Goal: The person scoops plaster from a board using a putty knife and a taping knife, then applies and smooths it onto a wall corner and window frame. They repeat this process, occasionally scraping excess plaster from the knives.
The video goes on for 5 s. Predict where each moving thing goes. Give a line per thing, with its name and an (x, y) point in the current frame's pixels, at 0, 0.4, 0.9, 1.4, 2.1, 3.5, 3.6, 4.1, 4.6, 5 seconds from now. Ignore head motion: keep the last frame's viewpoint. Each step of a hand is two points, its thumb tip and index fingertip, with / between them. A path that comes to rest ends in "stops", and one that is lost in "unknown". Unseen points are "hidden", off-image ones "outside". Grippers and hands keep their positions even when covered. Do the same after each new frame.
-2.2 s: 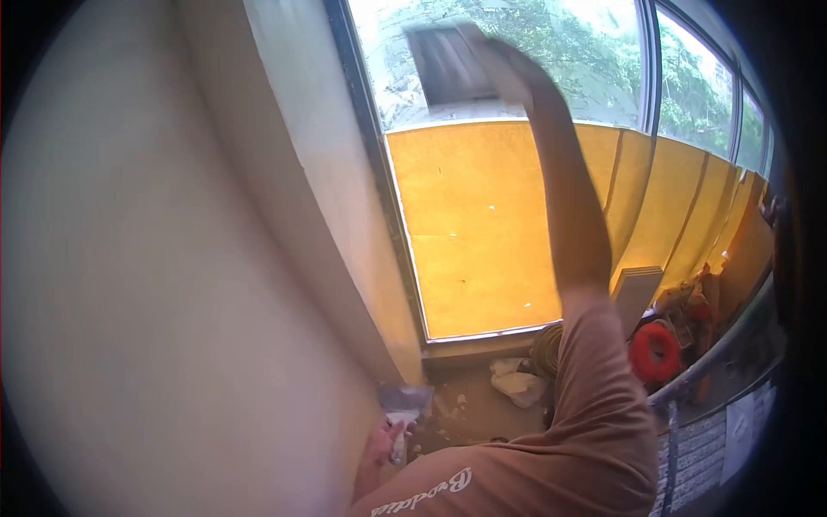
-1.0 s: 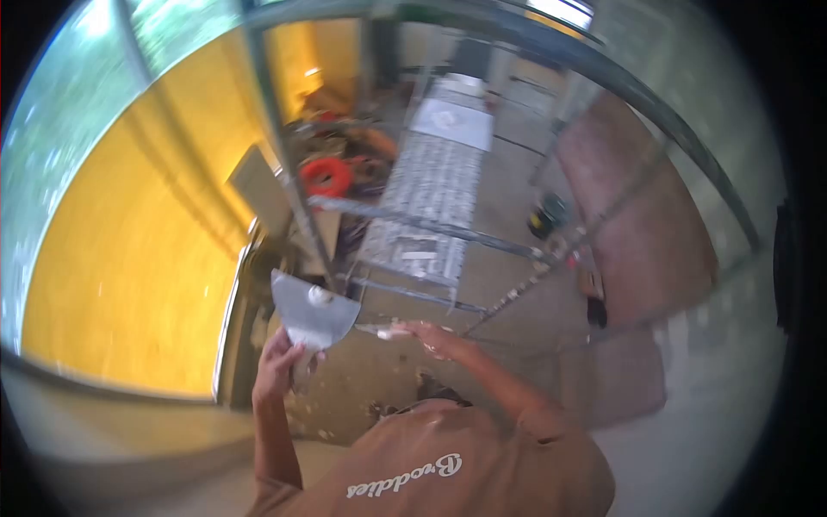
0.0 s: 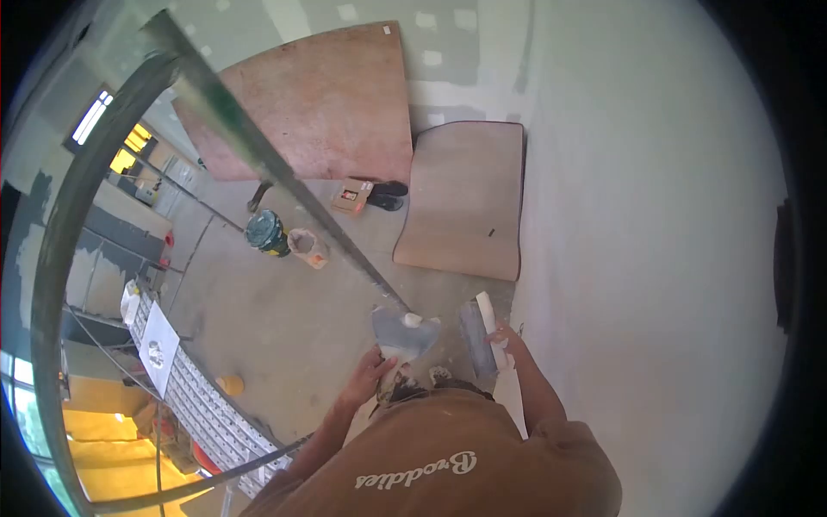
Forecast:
metal putty knife with handle: (402, 344) (420, 267) (364, 188) (330, 191) (266, 223) (163, 347) (163, 353) (150, 363) (137, 341) (122, 338)
wide rectangular taping knife: (482, 336) (474, 279) (428, 183) (428, 153) (338, 138) (153, 312) (152, 318) (152, 342) (113, 337) (106, 326)
left hand: (394, 353)/(396, 344) (416, 281)/(420, 275) (373, 193)/(370, 192) (334, 187)/(331, 189) (274, 218)/(269, 221) (164, 338)/(165, 346) (164, 345)/(165, 353) (150, 357)/(153, 363) (138, 338)/(142, 340) (123, 336)/(125, 338)
right hand: (485, 337)/(484, 319) (477, 279)/(475, 268) (442, 172)/(430, 172) (432, 132)/(423, 143) (333, 126)/(333, 130) (145, 312)/(146, 313) (145, 319)/(147, 320) (146, 345)/(150, 347) (108, 334)/(110, 343) (107, 319)/(101, 323)

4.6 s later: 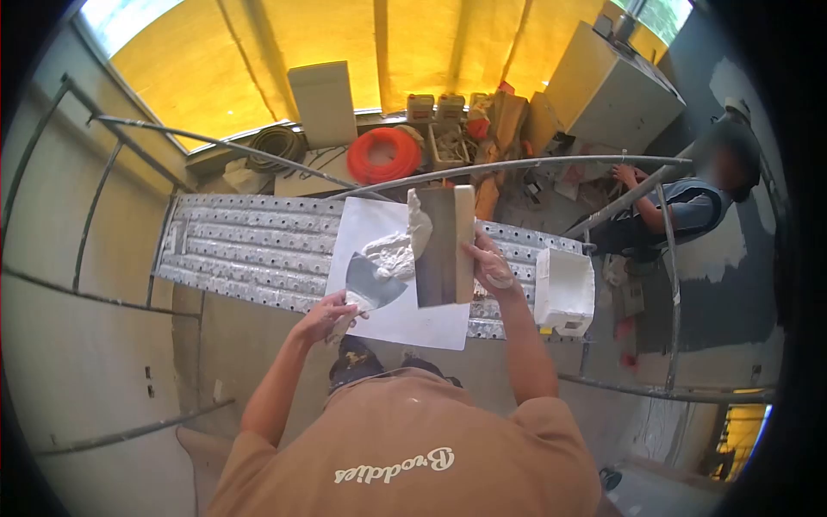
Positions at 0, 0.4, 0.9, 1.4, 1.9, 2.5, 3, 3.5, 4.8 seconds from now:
metal putty knife with handle: (370, 290) (383, 276) (364, 294) (350, 278) (298, 329) (188, 421) (158, 504) (154, 515) (75, 410)
wide rectangular taping knife: (443, 246) (424, 276) (425, 277) (382, 319) (401, 275) (197, 385) (182, 406) (175, 456) (116, 414)
left hand: (355, 302)/(361, 299) (369, 287)/(378, 281) (345, 315)/(355, 303) (350, 309)/(345, 282) (299, 350)/(298, 344) (195, 438)/(200, 429) (166, 514)/(165, 504) outside/(158, 515) (78, 418)/(78, 412)
right hand: (465, 239)/(457, 218) (456, 289)/(442, 275) (453, 287)/(433, 275) (415, 311)/(402, 296) (423, 282)/(417, 245) (217, 387)/(196, 384) (186, 405)/(174, 398) (172, 455)/(164, 447) (114, 414)/(112, 404)

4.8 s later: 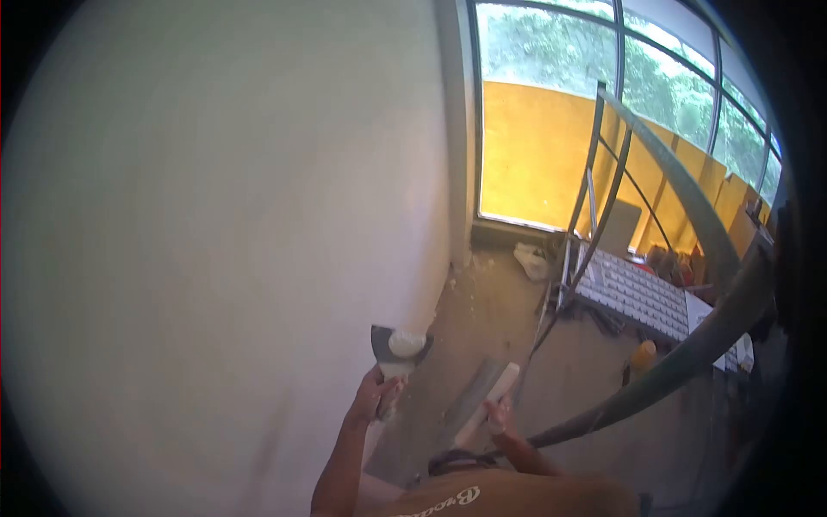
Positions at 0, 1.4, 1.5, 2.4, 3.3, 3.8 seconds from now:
metal putty knife with handle: (398, 357) (456, 257) (450, 253) (459, 219) (466, 245) (467, 240)
wide rectangular taping knife: (486, 399) (515, 225) (515, 212) (502, 210) (467, 266) (466, 242)
left hand: (399, 374)/(399, 365) (452, 265)/(453, 259) (450, 260)/(448, 256) (463, 221)/(460, 222) (467, 243)/(466, 246) (468, 239)/(467, 242)
right hand: (486, 398)/(492, 383) (530, 224)/(530, 224) (530, 210)/(528, 211) (508, 207)/(506, 210) (469, 263)/(469, 266) (466, 239)/(466, 240)

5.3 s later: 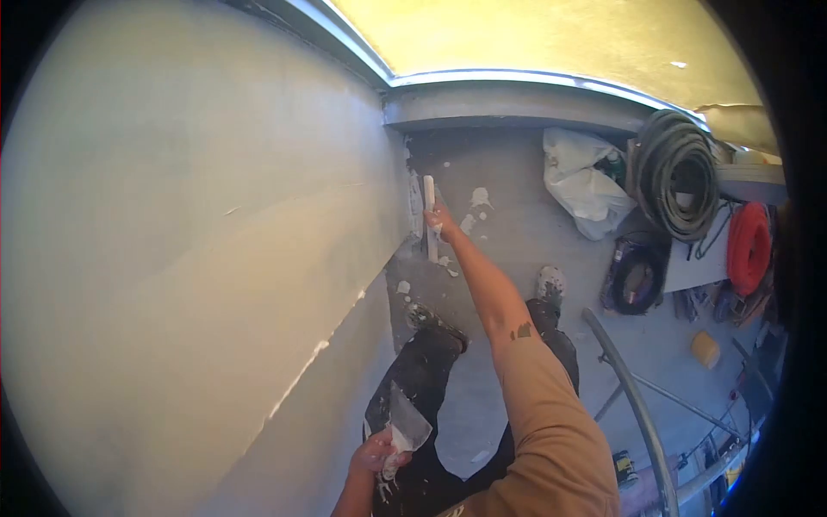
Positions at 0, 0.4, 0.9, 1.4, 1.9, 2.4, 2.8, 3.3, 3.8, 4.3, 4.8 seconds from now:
metal putty knife with handle: (403, 428) (374, 413) (407, 450) outside hidden hidden hidden hidden hidden hidden hidden
wide rectangular taping knife: (424, 217) (412, 215) (360, 262) hidden hidden hidden hidden outside hidden hidden hidden
left hand: (388, 447)/(406, 430) (357, 427)/(376, 416) (393, 474)/(411, 453) outside unknown
right hand: (420, 209)/(423, 195) (405, 209)/(406, 195) (348, 251)/(348, 229) unknown

